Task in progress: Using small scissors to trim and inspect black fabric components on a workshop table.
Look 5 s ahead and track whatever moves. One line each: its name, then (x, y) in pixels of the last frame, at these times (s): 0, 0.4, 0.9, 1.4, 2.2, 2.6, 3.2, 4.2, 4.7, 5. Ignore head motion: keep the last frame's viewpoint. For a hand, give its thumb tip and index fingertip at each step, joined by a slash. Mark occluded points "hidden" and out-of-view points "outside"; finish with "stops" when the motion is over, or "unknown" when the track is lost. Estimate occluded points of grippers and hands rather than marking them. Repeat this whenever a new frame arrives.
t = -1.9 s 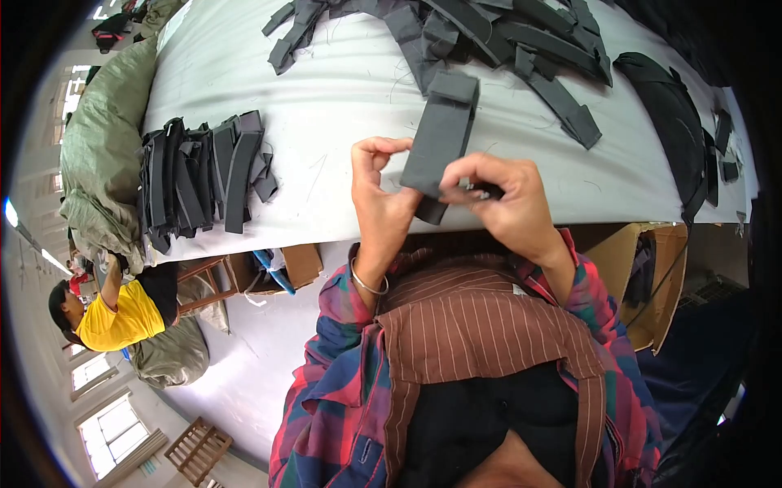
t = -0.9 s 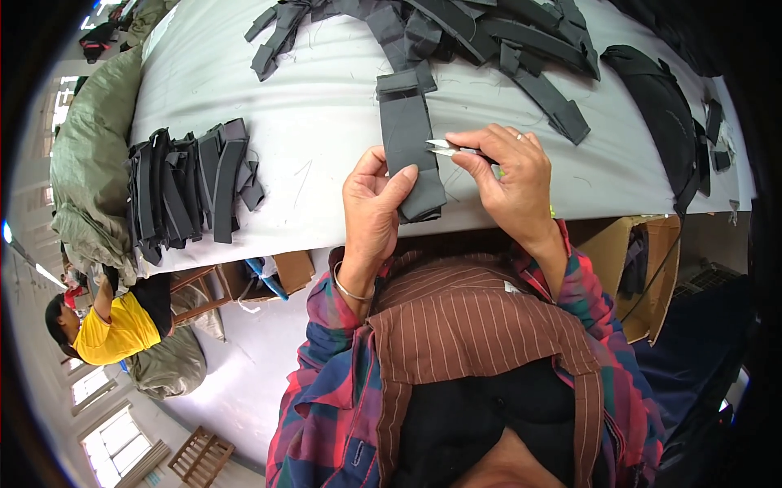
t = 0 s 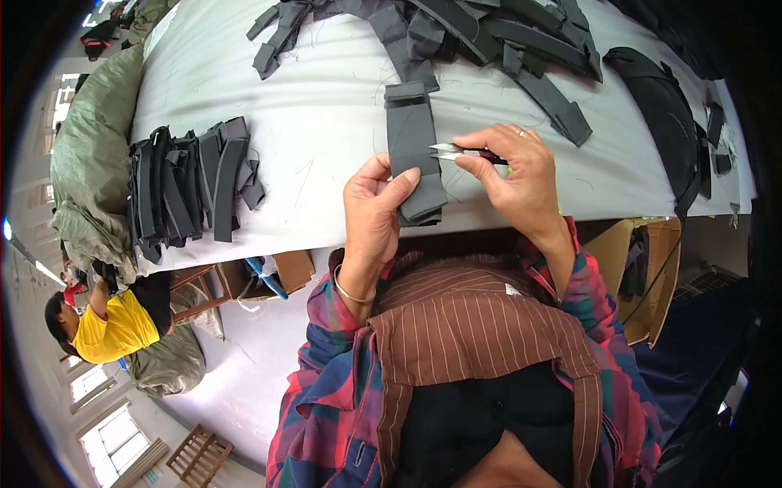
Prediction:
small thread scissors: (464, 152) (465, 157) (442, 172) (465, 129) (454, 175) (461, 173) (469, 165) (494, 154) (495, 187) (495, 187)
black fabric strap piece: (413, 151) (423, 157) (434, 158) (448, 183) (424, 174) (423, 152) (437, 166) (436, 176) (442, 178) (442, 179)
left hand: (413, 173)/(410, 160) (424, 179)/(422, 166) (435, 191)/(432, 178) (445, 232)/(439, 216) (411, 200)/(413, 172) (420, 201)/(421, 171) (428, 161)/(413, 133) (445, 164)/(419, 152) (452, 172)/(426, 155) (452, 174)/(424, 155)
right hand: (459, 159)/(464, 147) (458, 165)/(464, 154) (448, 171)/(452, 164) (463, 134)/(460, 105) (442, 178)/(446, 176) (445, 162)/(452, 134) (453, 169)/(447, 136) (481, 166)/(479, 144) (492, 194)/(496, 184) (493, 192)/(496, 182)

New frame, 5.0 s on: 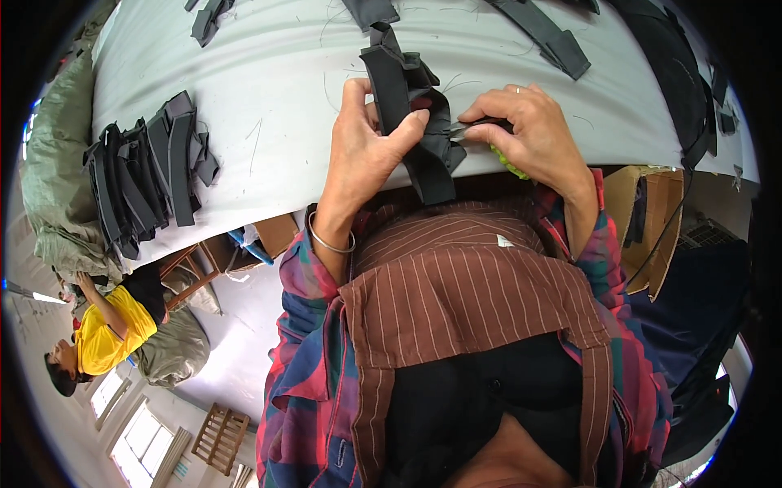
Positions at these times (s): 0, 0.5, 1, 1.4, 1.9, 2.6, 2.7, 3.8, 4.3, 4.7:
small thread scissors: (477, 126) (472, 126) (468, 125) (444, 131) hidden hidden hidden (478, 65) (471, 69) (472, 70)
black fabric strap piece: (411, 120) (410, 120) (412, 119) (411, 121) (411, 121) (410, 120) (410, 120) (320, 130) (182, 144) (175, 136)
left hand: (422, 113)/(388, 95) (421, 113)/(388, 95) (412, 112)/(388, 97) (408, 113)/(388, 96) (408, 110)/(389, 94) (408, 111)/(388, 94) (407, 110)/(388, 94) (349, 142)/(323, 81) (197, 154)/(168, 151) (185, 152)/(161, 153)
right hand: (474, 131)/(477, 119) (469, 134)/(474, 124) (467, 129)/(471, 122) (454, 133)/(462, 126) (446, 133)/(454, 126) (442, 132)/(448, 125) (442, 131)/(447, 124) (485, 73)/(478, 64) (473, 74)/(467, 65) (471, 75)/(467, 66)

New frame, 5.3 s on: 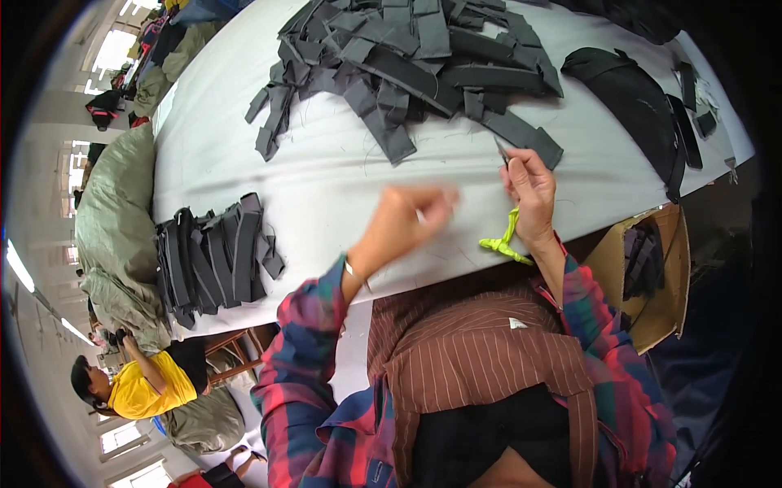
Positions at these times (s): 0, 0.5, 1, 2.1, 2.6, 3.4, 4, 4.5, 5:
small thread scissors: (506, 156) (492, 158) (490, 157) (430, 197) (430, 199) hidden hidden hidden hidden
black fabric strap piece: (406, 73) (400, 76) (386, 86) (361, 202) (365, 207) (391, 193) (384, 199) (419, 209) (427, 209)
black fabric strap piece: (380, 123) (380, 123) (394, 142) (339, 225) (337, 229) (356, 217) stops
left hand: (448, 208)/(447, 201) (403, 80)/(388, 80) (376, 77)/(373, 81) (359, 192)/(362, 188) (355, 194)/(360, 191) (379, 182)/(389, 183) (379, 185)/(370, 177) (417, 209)/(431, 213) (439, 215)/(439, 204)
right hand: (514, 160)/(502, 153) (497, 161)/(486, 157) (493, 163)/(482, 157) (424, 196)/(426, 197) (429, 197)/(428, 200) (440, 191)/(432, 184) (445, 165)/(436, 157) (451, 157)/(441, 140) (439, 160)/(440, 158)

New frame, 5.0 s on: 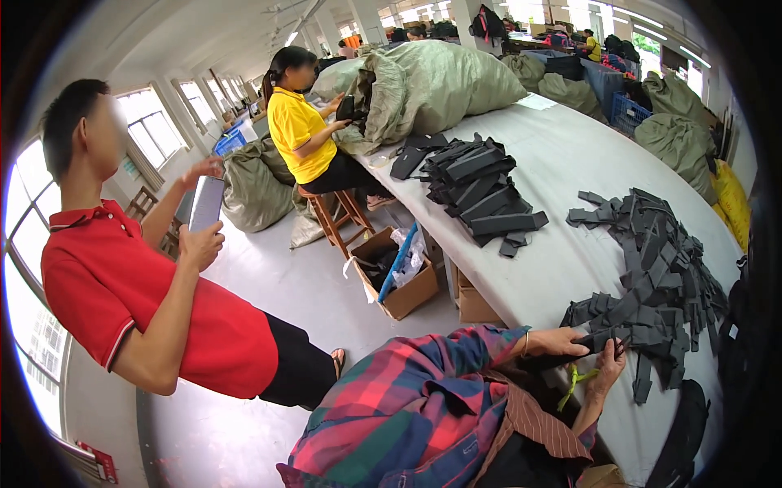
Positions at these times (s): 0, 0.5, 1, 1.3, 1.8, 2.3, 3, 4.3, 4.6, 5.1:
small thread scissors: hidden hidden hidden hidden (603, 337) (598, 335) (586, 334) (552, 306) (552, 310) (580, 311)
black fabric strap piece: (580, 346) (576, 343) (581, 340) (582, 335) (578, 306) (570, 311) (554, 305) (527, 287) (532, 289) (537, 261)
left hand: (585, 354)/(585, 353) (592, 320)/(598, 320) (584, 316)/(592, 317) (585, 306)/(596, 293) (591, 273)/(595, 270) (568, 284)/(573, 282) (551, 307)/(561, 323) (519, 269)/(541, 279) (524, 271)/(547, 285) (529, 250)/(546, 264)
right hand: (611, 340)/(612, 340) (610, 341)/(611, 342) (618, 344)/(617, 349) (618, 346)/(618, 352) (594, 337)/(592, 337) (588, 336)/(587, 341) (574, 336)/(570, 333) (555, 307)/(546, 300) (552, 312)/(552, 301) (577, 314)/(579, 306)

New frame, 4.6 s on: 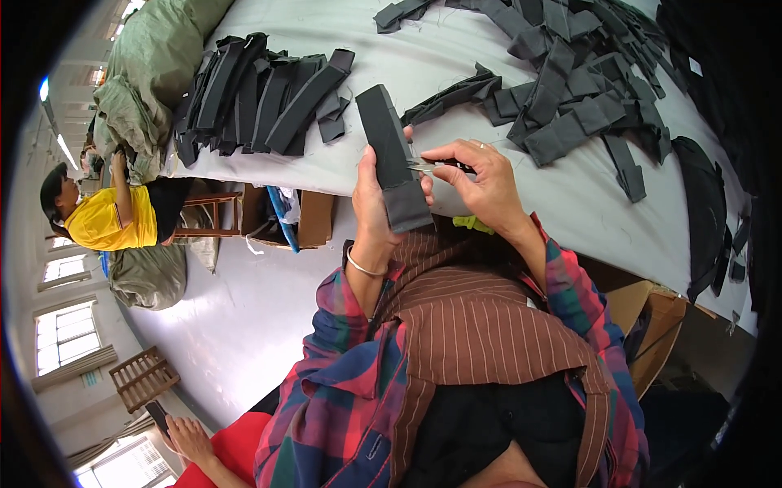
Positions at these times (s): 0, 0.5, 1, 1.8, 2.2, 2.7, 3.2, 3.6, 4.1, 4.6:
small thread scissors: (440, 165) (482, 137) (456, 155) (511, 121) (523, 120) (531, 122) (537, 128) (547, 133) (577, 136) (584, 138)
black fabric strap piece: (393, 157) (365, 126) (421, 124) (450, 145) (455, 142) (462, 136) (496, 151) (493, 154) (512, 155) (521, 149)
left hand: (363, 147)/(409, 133) (339, 129)/(383, 116) (391, 131)/(423, 131) (424, 138)/(469, 138) (429, 135)/(472, 133) (434, 135)/(465, 116) (486, 183)/(505, 185) (481, 187)/(503, 192) (490, 190)/(509, 190) (503, 196)/(509, 190)
right hand: (442, 167)/(432, 154) (480, 145)/(475, 131) (452, 162)/(453, 145) (502, 125)/(510, 111) (515, 123)/(520, 111) (532, 126)/(527, 110) (521, 122)/(512, 131) (525, 126)/(526, 144) (556, 121)/(554, 147) (565, 125)/(564, 151)

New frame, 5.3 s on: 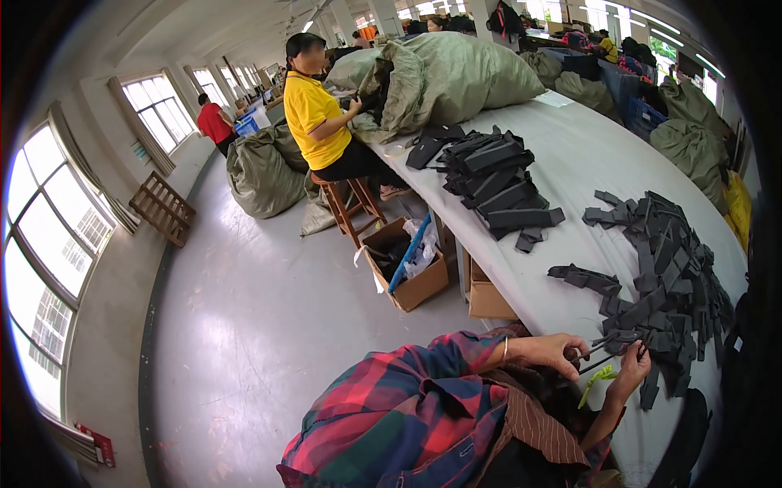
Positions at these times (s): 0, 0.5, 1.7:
black fabric strap piece: (601, 354) (603, 360) (598, 314)
left hand: (574, 381)/(585, 361) (567, 385)/(596, 357) (567, 312)/(577, 306)
right hand: (637, 338)/(628, 350) (638, 343)/(631, 345) (636, 338)/(641, 326)

